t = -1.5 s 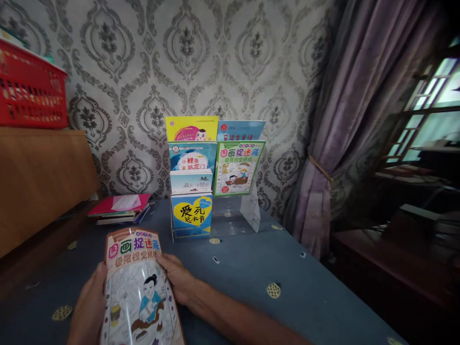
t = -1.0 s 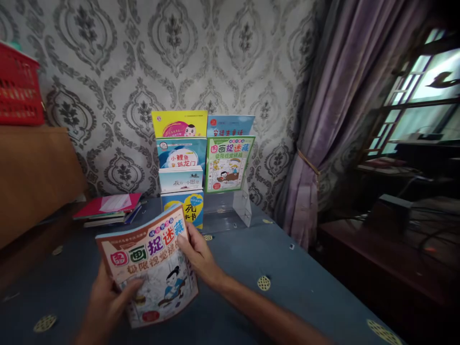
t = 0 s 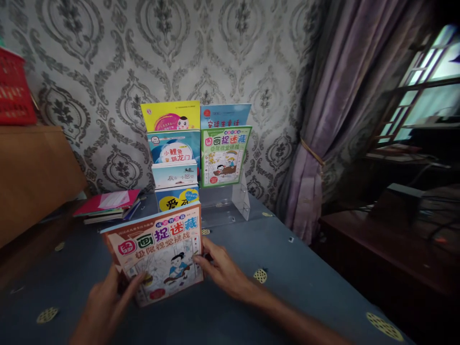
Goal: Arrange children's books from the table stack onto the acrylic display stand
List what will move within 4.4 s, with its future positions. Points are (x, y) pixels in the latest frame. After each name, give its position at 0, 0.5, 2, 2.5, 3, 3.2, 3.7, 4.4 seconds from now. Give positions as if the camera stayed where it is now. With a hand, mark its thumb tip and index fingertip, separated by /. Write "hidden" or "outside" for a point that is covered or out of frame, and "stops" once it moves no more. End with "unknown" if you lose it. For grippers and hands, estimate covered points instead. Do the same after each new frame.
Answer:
orange-bordered picture puzzle book: (160, 257) (175, 255) (189, 255) (186, 254) (200, 255) (184, 261) (176, 266) (185, 256)
left hand: (144, 276)/(133, 279) (158, 267)/(149, 267) (159, 280)/(159, 270) (155, 280)/(156, 271) (153, 280)/(152, 281) (150, 279)/(151, 281) (155, 282)/(151, 284) (164, 271)/(160, 268)
right hand: (193, 257)/(190, 257) (207, 258)/(205, 261) unknown

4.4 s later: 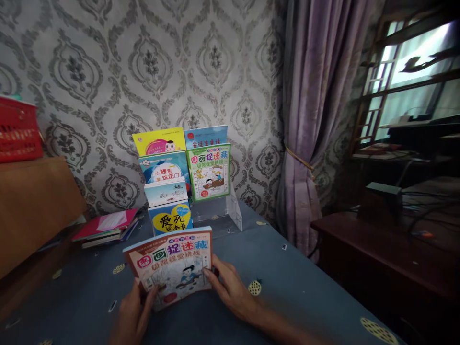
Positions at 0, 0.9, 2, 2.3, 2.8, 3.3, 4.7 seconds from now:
orange-bordered picture puzzle book: (175, 271) (224, 161) (215, 166) (215, 168) (212, 175) stops
left hand: (155, 288)/(153, 286) (199, 170)/(198, 164) (195, 172)/(196, 170) (195, 169)/(195, 161) (190, 161)/(193, 155) (191, 155)/(194, 150) (188, 150)/(190, 154)
right hand: (206, 272)/(200, 270) (241, 168)/(240, 164) (230, 168)/(228, 163) (232, 170)/(230, 169) (229, 175)/(228, 175) (230, 172)/(227, 171) (227, 170)/(225, 174)

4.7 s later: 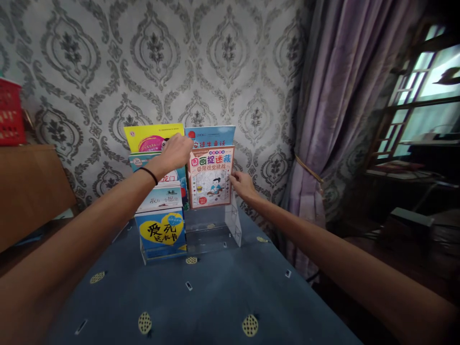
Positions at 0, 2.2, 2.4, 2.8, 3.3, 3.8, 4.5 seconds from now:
left hand: (187, 149)/(189, 155) (187, 153)/(191, 154) (187, 154)/(192, 155) (188, 154)/(190, 156) (189, 157)/(191, 159) (185, 157)/(190, 155) (85, 213)/(94, 208)
right hand: (229, 176)/(227, 179) (230, 179)/(228, 180) (230, 179)/(227, 180) (231, 180)/(228, 180) (231, 181)/(228, 182) (230, 182)/(228, 182) (203, 259)/(203, 258)

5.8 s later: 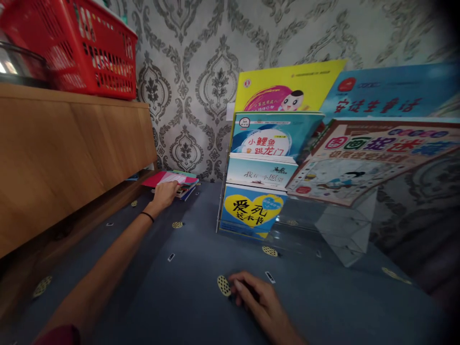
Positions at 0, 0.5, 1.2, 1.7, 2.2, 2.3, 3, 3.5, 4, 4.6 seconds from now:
pink picture puzzle book: (170, 179) (166, 202) (173, 250) (177, 250) (177, 251) (178, 251) (174, 250) (174, 248) (175, 260) (171, 261)
left hand: (180, 186)/(176, 188) (182, 218)/(177, 216) (192, 270)/(188, 264) (177, 243)/(179, 225) (176, 244)/(178, 227) (176, 245)/(178, 228) (185, 289)/(192, 258) (175, 275)/(184, 265) (171, 297)/(182, 274) (135, 293)/(144, 279)
right hand: (234, 279)/(227, 288) (232, 281)/(225, 288) (216, 277)/(209, 282) (186, 248)/(184, 235) (186, 256)/(188, 237) (185, 263)/(187, 241) (188, 289)/(186, 266) (189, 283)/(191, 276) (183, 303)/(191, 300) (116, 290)/(118, 267)

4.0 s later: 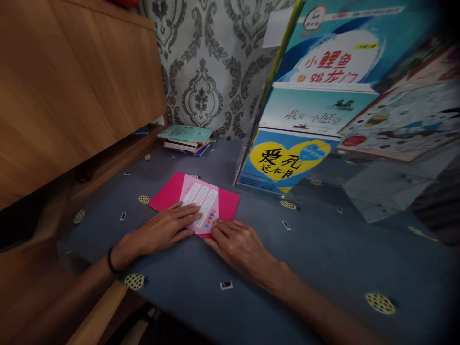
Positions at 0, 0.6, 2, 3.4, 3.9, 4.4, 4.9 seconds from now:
left hand: (193, 232)/(202, 217) (161, 227)/(167, 218) (161, 227)/(168, 213) (187, 190)/(189, 178) (193, 187)/(196, 180) (199, 188)/(205, 182) (211, 191)/(215, 187)
right hand: (205, 237)/(211, 236) (144, 224)/(142, 207) (156, 205)/(155, 193) (190, 199)/(190, 184) (196, 202)/(196, 186) (214, 207)/(212, 193) (231, 212)/(225, 198)

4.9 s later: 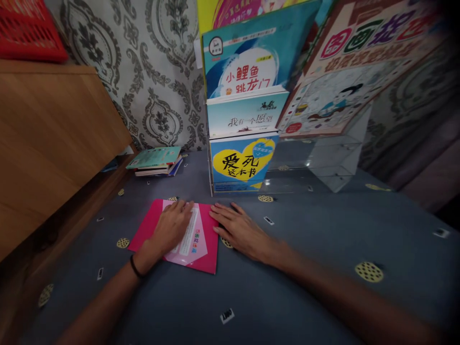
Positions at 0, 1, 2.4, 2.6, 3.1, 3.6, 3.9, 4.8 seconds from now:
pink picture puzzle book: (179, 233) (178, 232) (176, 232) (175, 233) (172, 232) (171, 237) (172, 237) (214, 283)
left hand: (189, 212)/(194, 205) (198, 220)/(212, 208) (216, 287)/(217, 241) (216, 281)/(216, 244) (208, 258)/(206, 252) (200, 277)/(199, 258) (149, 254)/(161, 240) (182, 269)/(182, 275)
right hand: (214, 227)/(205, 214) (219, 220)/(209, 215) (222, 219)/(210, 213) (222, 221)/(210, 215) (218, 230)/(207, 217) (214, 226)/(203, 220) (213, 230)/(203, 224) (226, 207)/(228, 206)

